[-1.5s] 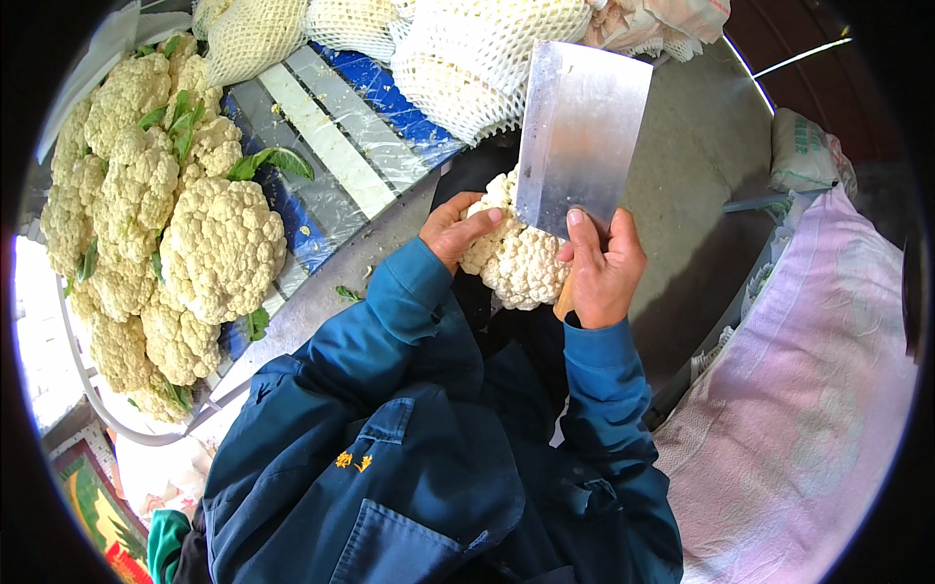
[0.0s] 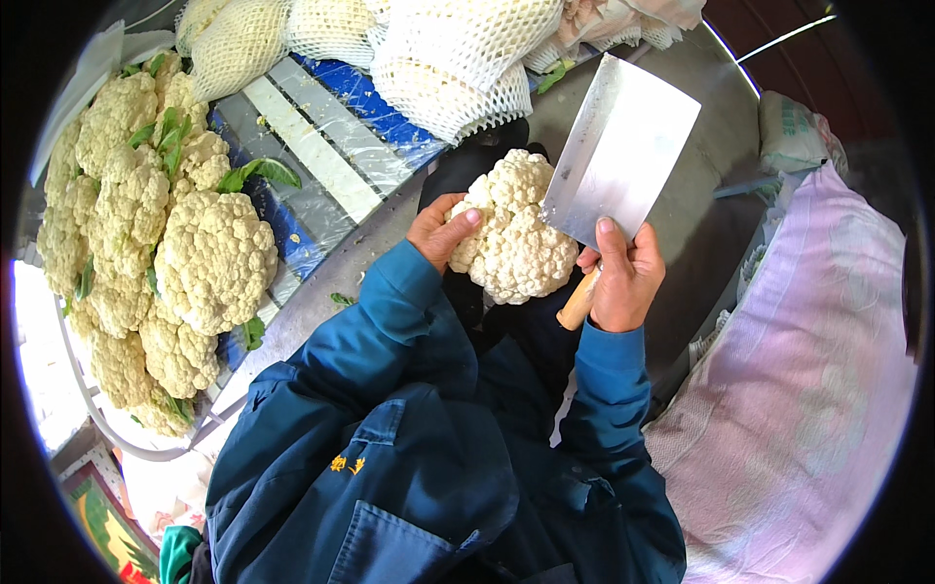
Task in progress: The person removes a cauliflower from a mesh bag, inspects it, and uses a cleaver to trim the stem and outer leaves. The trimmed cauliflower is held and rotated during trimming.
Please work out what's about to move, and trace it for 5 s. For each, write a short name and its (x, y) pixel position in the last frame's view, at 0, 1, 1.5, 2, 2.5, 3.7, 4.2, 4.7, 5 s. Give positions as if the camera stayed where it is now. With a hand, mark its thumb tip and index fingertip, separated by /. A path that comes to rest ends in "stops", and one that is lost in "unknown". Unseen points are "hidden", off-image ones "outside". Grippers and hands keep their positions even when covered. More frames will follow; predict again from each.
white cauliflower head: (513, 229) (508, 234) (509, 233) (502, 222) (495, 207) stops
steel cleaver with wooden handle: (618, 161) (620, 213) (636, 221) (618, 231) (584, 234) (571, 241) (571, 231) (568, 212) (570, 196)
left hand: (474, 210)/(482, 200) (519, 214)/(507, 186) (497, 217)/(496, 200) (476, 220)/(474, 203) (485, 223)/(471, 200) (487, 226)/(478, 200) stops
right hand: (607, 218)/(605, 221) (610, 263)/(603, 254) (623, 271)/(616, 262) (608, 287)/(604, 287) (579, 292)/(578, 295) (566, 297)/(564, 303) (563, 287)/(565, 298) (564, 269)/(562, 274) (569, 254)/(566, 257)

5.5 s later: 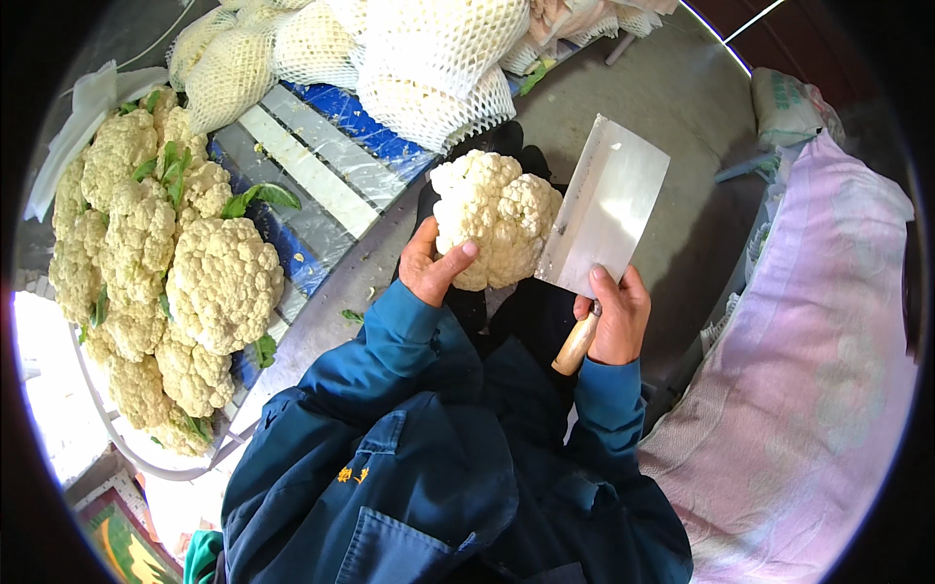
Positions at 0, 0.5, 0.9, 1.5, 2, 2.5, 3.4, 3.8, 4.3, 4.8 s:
steel cleaver with wooden handle: (602, 215) (600, 223) (578, 221) (577, 244) (574, 299) (575, 295) (573, 298) (571, 295) stops
left hand: (472, 244)/(465, 208) (480, 257)/(464, 211) (486, 259)/(464, 209) stops
right hand: (600, 266)/(594, 259) (597, 276)/(593, 274) (573, 278)/(573, 280) (581, 301)/(583, 306) (601, 342)/(605, 346) (601, 339)/(604, 340) (602, 342)/(606, 345) (600, 340)/(604, 344) (594, 339)/(596, 342) (589, 336)/(591, 342)

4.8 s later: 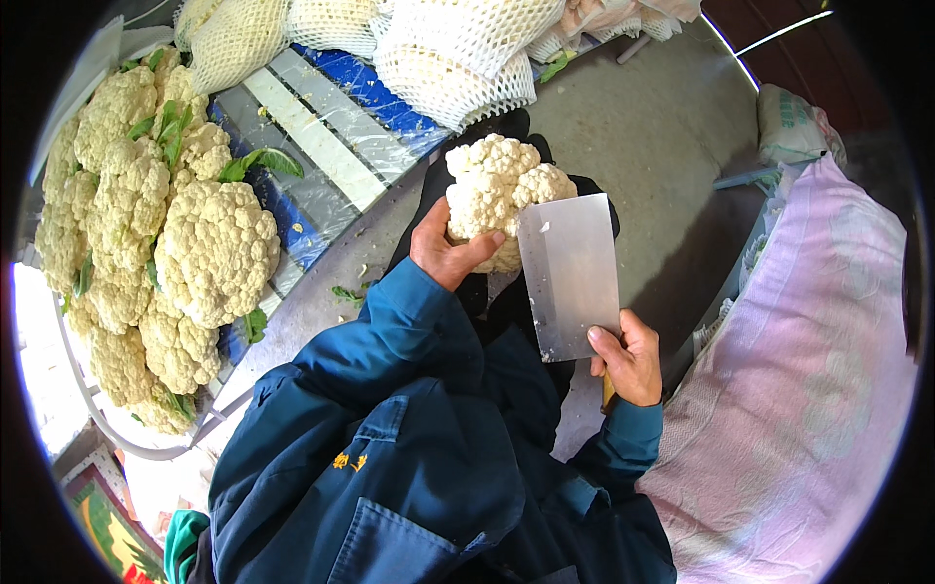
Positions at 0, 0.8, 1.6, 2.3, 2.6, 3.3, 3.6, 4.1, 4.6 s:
white cauliflower head: (505, 197) (505, 197) (504, 196) (506, 202) (508, 207) (504, 203) (505, 205) (506, 208) (505, 224)
steel cleaver with wooden handle: (571, 283) (567, 290) (564, 285) (605, 274) (612, 260) (629, 247) (646, 244) (654, 231) (626, 186)
left hand: (499, 236)/(480, 191) (500, 234)/(482, 193) (498, 232)/(482, 196) (493, 229)/(477, 193) (499, 236)/(469, 183) (475, 218)/(465, 174) (455, 211)/(466, 174) (461, 216)/(458, 172) (474, 236)/(472, 202)
right hand: (593, 328)/(594, 334) (588, 333)/(586, 333) (584, 329)/(584, 333) (611, 322)/(606, 318) (614, 305)/(606, 303) (627, 293)/(620, 290) (642, 292)/(633, 286) (648, 280)/(638, 267) (622, 226)/(615, 218)

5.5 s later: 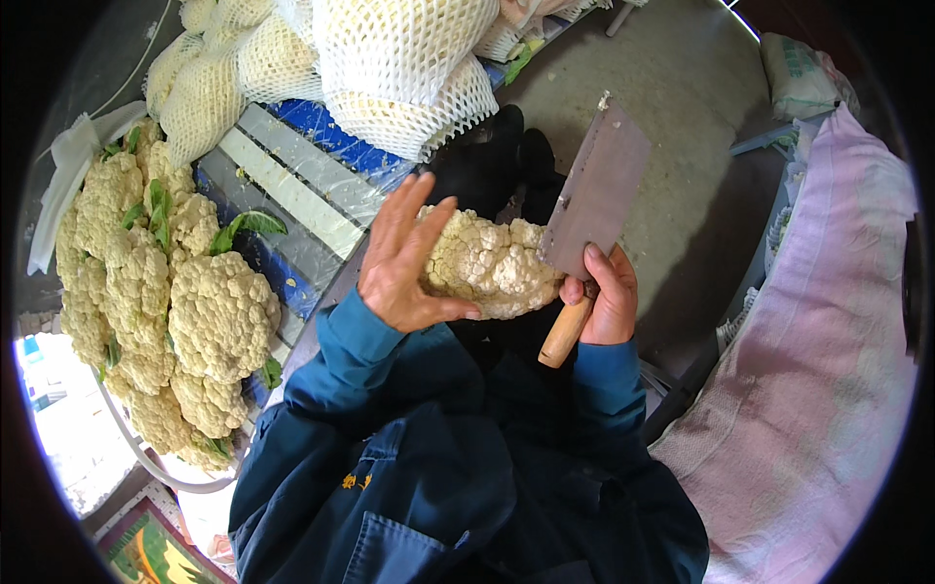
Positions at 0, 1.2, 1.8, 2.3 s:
white cauliflower head: (488, 263) (509, 257) stops
steel cleaver with wooden handle: (593, 199) (618, 172) (612, 173) (606, 184)
left hand: (471, 308)/(451, 199) (511, 265)/(481, 185) stops

